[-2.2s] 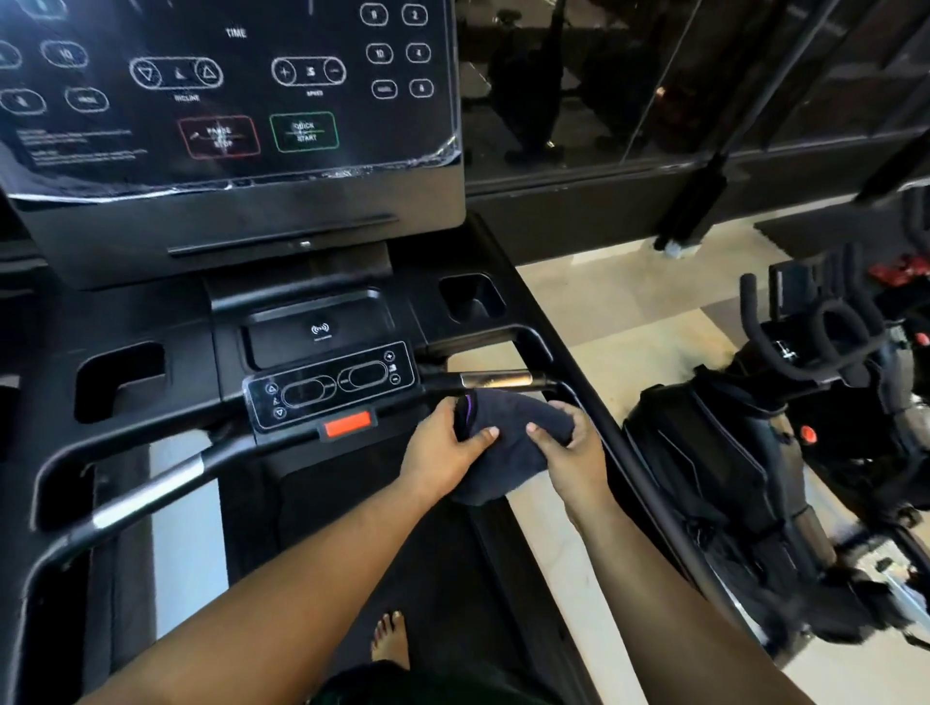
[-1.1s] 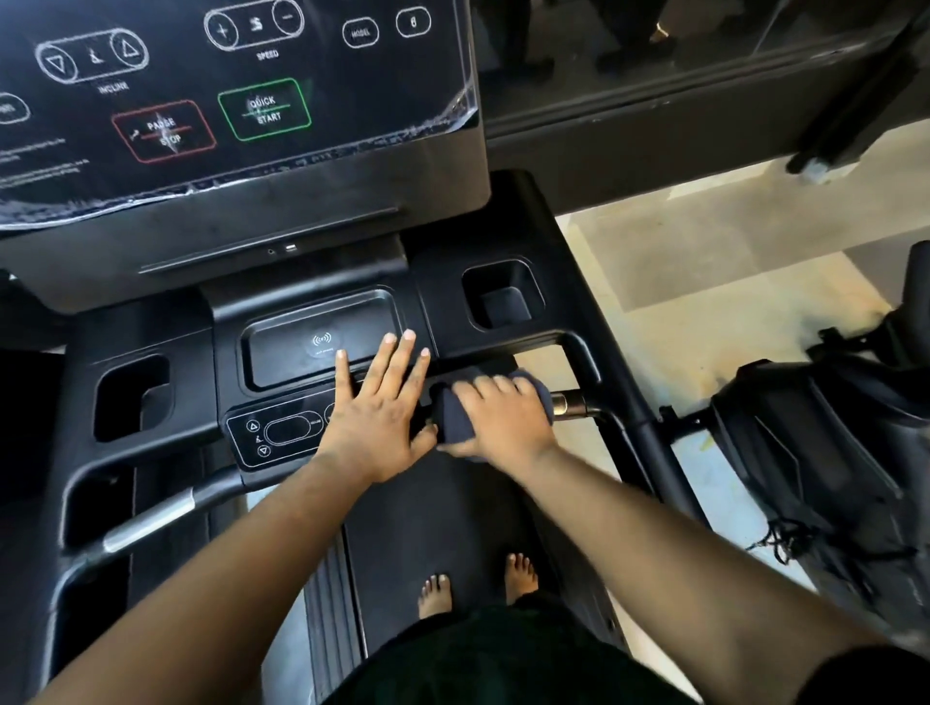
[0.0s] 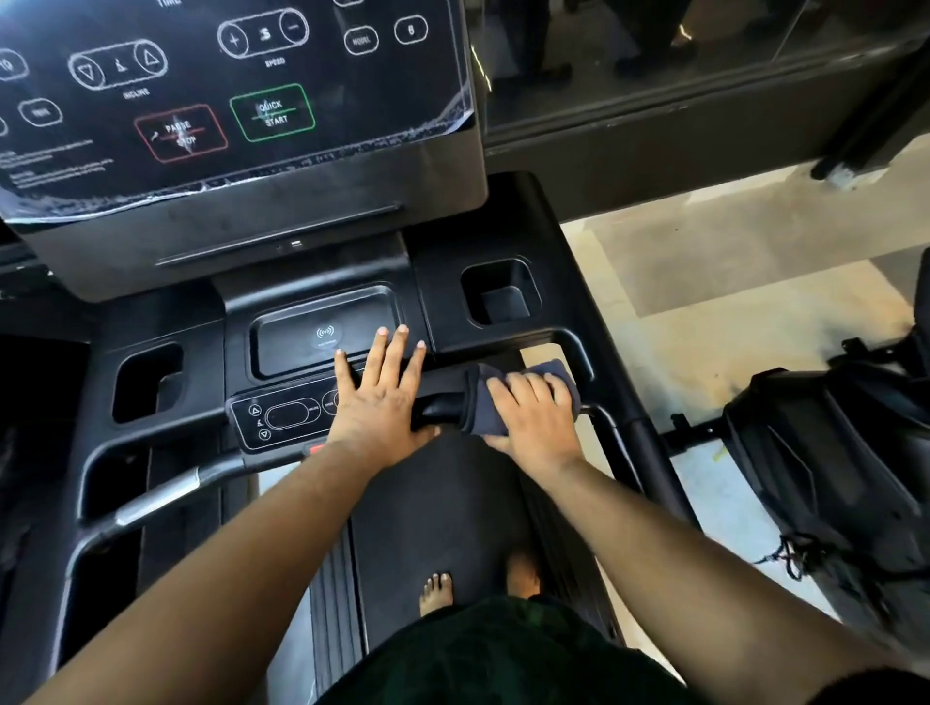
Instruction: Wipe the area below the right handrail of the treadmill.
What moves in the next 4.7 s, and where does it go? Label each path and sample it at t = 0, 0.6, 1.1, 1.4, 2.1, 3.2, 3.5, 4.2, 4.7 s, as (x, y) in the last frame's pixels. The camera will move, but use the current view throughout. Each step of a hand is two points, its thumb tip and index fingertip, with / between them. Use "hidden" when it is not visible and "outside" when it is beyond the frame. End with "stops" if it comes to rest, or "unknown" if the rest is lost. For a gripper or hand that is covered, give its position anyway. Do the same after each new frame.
dark gray and purple cloth: (520, 398) (521, 413) (536, 405) (522, 407) (485, 334) (525, 320) (510, 334) (523, 310) (531, 296)
left hand: (445, 421)/(416, 337) (441, 418)/(409, 333) (478, 414)/(451, 345) (512, 397)/(485, 377) (450, 317)/(421, 283) (479, 366)/(440, 300) (476, 370)/(441, 298) (476, 380)/(439, 303) (478, 378)/(444, 299)
right hand: (491, 444)/(499, 389) (481, 423)/(510, 381) (533, 430)/(516, 376) (525, 423)/(528, 379) (488, 302)/(496, 261) (485, 331)/(510, 307) (469, 329)/(500, 323) (478, 313)/(479, 314) (481, 321)/(492, 304)

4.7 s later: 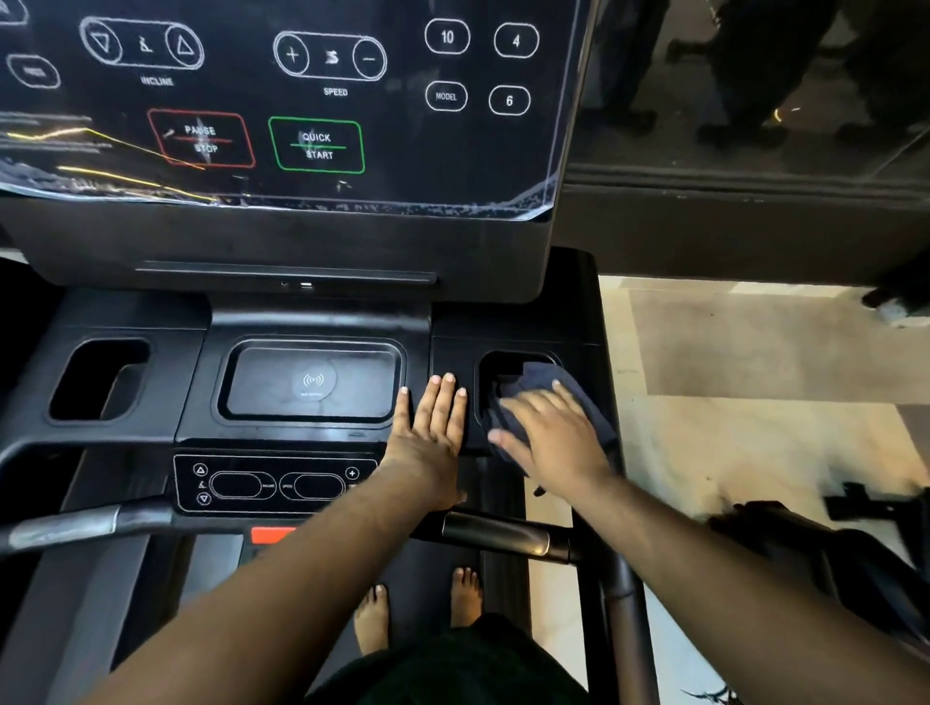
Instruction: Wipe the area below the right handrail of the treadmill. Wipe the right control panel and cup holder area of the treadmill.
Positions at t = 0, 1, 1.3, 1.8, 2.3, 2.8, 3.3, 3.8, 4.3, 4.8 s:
dark gray and purple cloth: (552, 414) (535, 413) (571, 423) (516, 362) (541, 419) (511, 514) (346, 612) outside (41, 691) (74, 557)
left hand: (467, 486)/(455, 386) (465, 488)/(452, 386) (467, 487)/(455, 389) (468, 490)/(456, 390) (485, 466)/(458, 377) (488, 495)/(491, 446) (312, 618)/(331, 584) (133, 701)/(157, 679) outside (19, 542)/(8, 541)
right hand: (488, 430)/(507, 402) (515, 428)/(537, 427) (542, 445)/(578, 407) (515, 375)/(507, 336) (564, 429)/(567, 413) (538, 552)/(527, 502) (392, 605)/(390, 570) (209, 691)/(222, 656) (65, 641)/(72, 619) (76, 531)/(118, 482)

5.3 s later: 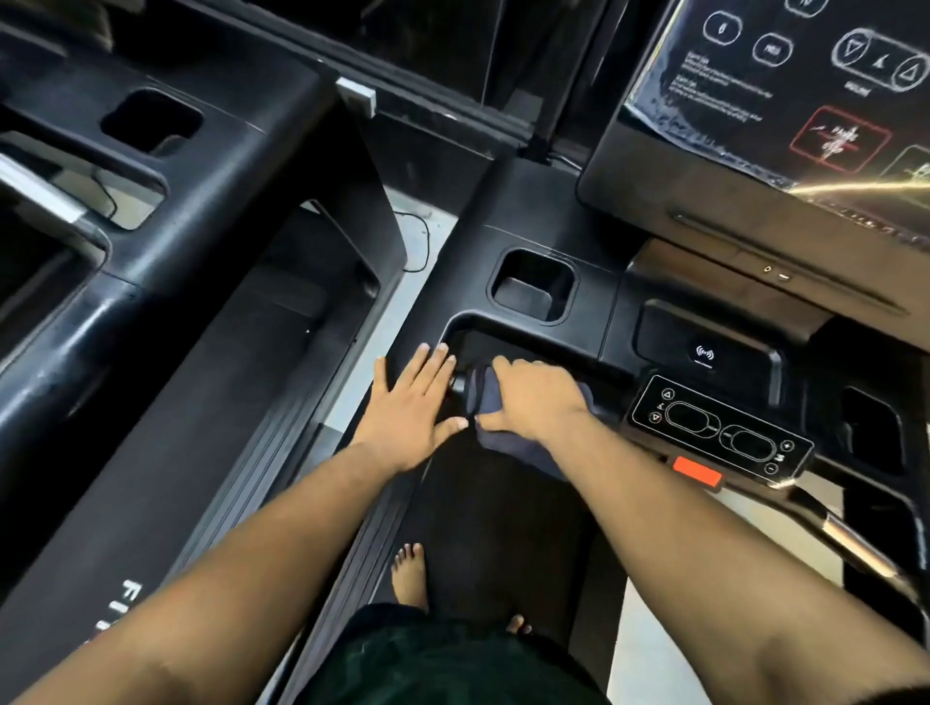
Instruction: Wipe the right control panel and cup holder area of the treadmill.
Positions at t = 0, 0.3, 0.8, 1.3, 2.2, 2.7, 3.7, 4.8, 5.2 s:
dark gray and purple cloth: (523, 414) (502, 388) (489, 414) (513, 411) (513, 401) (505, 396) (532, 421) (510, 317) (507, 272)
left hand: (462, 413)/(444, 355) (443, 425)/(439, 342) (435, 434)/(429, 349) (439, 434)/(438, 351) (439, 438)/(429, 347) (440, 435)/(431, 338) (446, 438)/(433, 348) (455, 290)/(432, 274) (485, 297)/(449, 261)
right hand: (488, 407)/(502, 375) (466, 408)/(473, 367) (453, 414)/(468, 383) (494, 429)/(498, 388) (483, 430)/(488, 380) (491, 415)/(481, 355) (510, 424)/(527, 381) (462, 329)/(476, 274) (468, 265)/(476, 225)

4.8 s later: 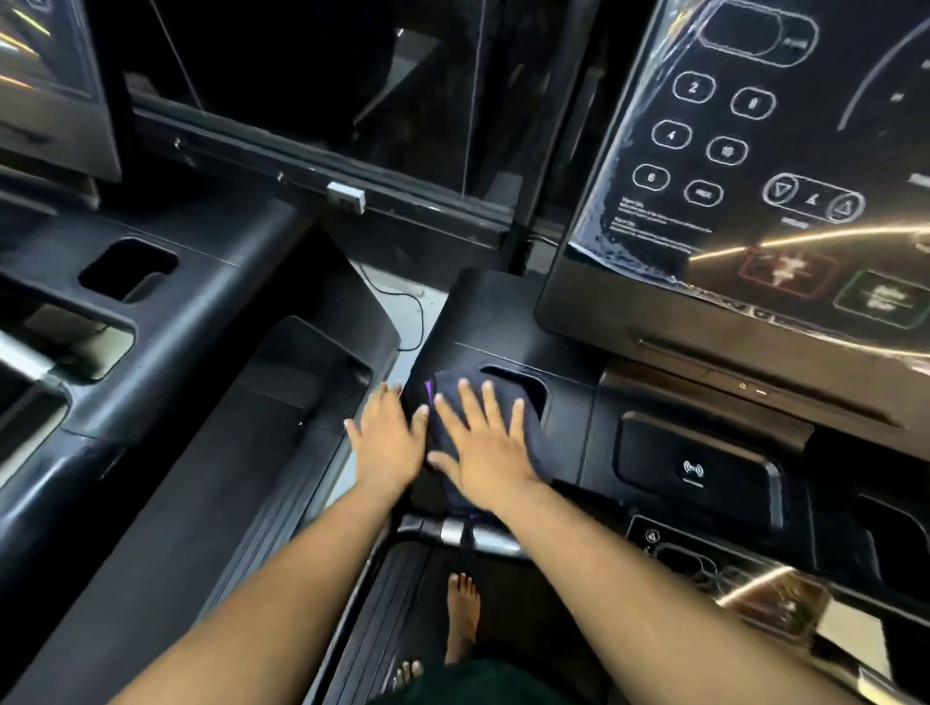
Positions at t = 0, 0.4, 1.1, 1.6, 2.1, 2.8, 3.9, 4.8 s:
dark gray and purple cloth: (480, 433) (476, 381) (502, 444) (535, 431) (456, 405) (456, 398) (444, 504) outside
left hand: (421, 408)/(399, 391) (452, 415)/(416, 375) (453, 432)/(420, 384) (459, 451)/(423, 400) (447, 444)/(395, 392) (438, 459)/(392, 408) (459, 514)/(459, 492) outside
right hand: (430, 451)/(441, 391) (435, 379)/(441, 335) (460, 473)/(495, 404) (513, 411)/(564, 379) (436, 419)/(422, 394) (423, 415)/(415, 378) (443, 554)/(434, 508) outside

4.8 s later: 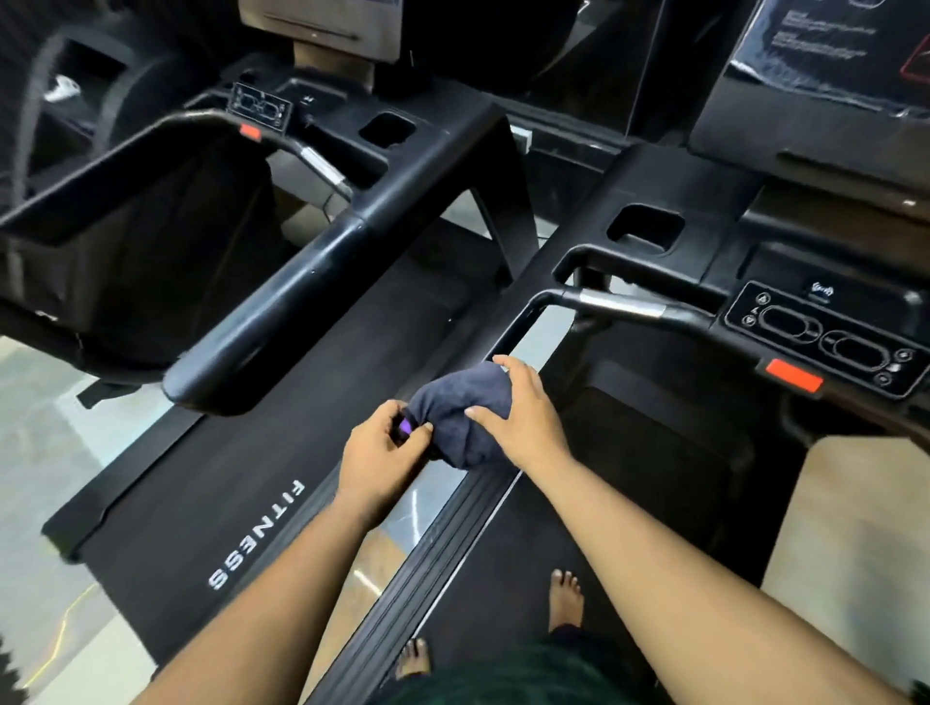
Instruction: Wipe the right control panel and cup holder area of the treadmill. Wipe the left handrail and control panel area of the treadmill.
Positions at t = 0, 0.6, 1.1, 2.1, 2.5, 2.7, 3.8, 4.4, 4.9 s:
dark gray and purple cloth: (459, 414) (348, 484) (402, 485) (429, 448) (408, 442) (399, 450) (477, 379) (481, 355) (475, 355)
left hand: (429, 429)/(413, 436) (308, 486)/(322, 465) (363, 485)/(364, 440) (381, 489)/(376, 438) (380, 486)/(381, 440) (369, 477)/(377, 445) (438, 432)/(432, 389) (447, 426)/(441, 383) (446, 429)/(439, 388)
right hand: (472, 406)/(493, 360) (318, 492)/(378, 454) (381, 472)/(401, 460) (416, 456)/(438, 436) (409, 424)/(461, 419) (383, 458)/(430, 441) (472, 376)/(494, 368) (464, 361)/(496, 331) (463, 356)/(499, 330)

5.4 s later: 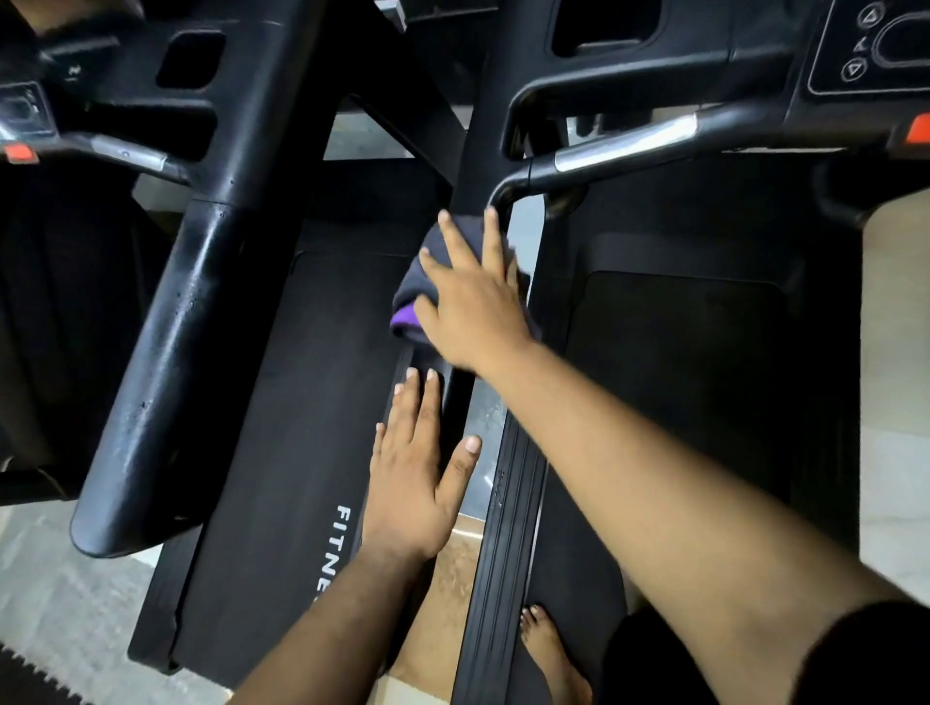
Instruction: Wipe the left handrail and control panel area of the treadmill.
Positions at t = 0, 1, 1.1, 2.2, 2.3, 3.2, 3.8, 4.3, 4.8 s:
dark gray and purple cloth: (450, 283) (465, 290) (465, 317) (479, 240) (487, 300) (442, 438) outside outside outside
left hand: (468, 434)/(430, 371) (488, 456)/(436, 383) (490, 456)/(431, 380) (476, 455)/(427, 382) (478, 461)/(429, 385) (398, 601)/(374, 504) outside outside outside
right hand: (420, 298)/(427, 251) (453, 308)/(497, 255) (451, 336)/(496, 282) (476, 271)/(490, 232) (476, 329)/(486, 307) (427, 452)/(461, 392) outside outside outside

